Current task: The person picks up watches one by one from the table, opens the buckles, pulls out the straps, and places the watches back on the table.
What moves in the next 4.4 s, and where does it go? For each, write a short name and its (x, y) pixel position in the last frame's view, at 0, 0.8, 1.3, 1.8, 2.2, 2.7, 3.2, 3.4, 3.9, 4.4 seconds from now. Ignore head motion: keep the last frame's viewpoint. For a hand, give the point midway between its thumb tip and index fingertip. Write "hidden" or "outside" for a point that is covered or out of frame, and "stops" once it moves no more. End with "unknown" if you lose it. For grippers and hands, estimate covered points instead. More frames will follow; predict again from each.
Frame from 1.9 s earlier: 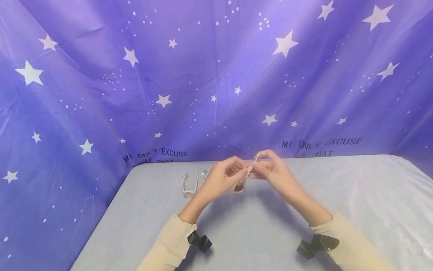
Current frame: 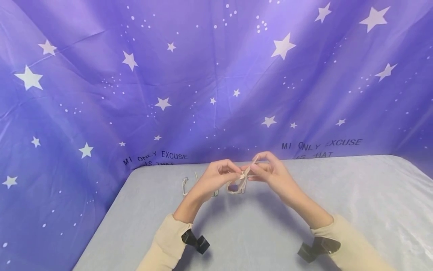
right hand: (255, 165) (253, 165) (249, 167) (245, 175) stops

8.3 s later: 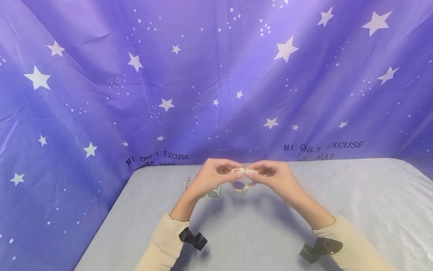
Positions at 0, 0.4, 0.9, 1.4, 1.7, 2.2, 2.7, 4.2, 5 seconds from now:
cream-colored wristwatch: (240, 181) (240, 179) (240, 181) (245, 183) (246, 183) (247, 182) (253, 176) (267, 187) (265, 186)
left hand: (246, 174) (242, 171) (242, 170) (241, 165) (241, 165) (242, 165) (245, 156) (263, 170) (259, 171)
right hand: (250, 173) (253, 172) (254, 169) (259, 163) (261, 161) (260, 162) (270, 152) (276, 164) (272, 167)

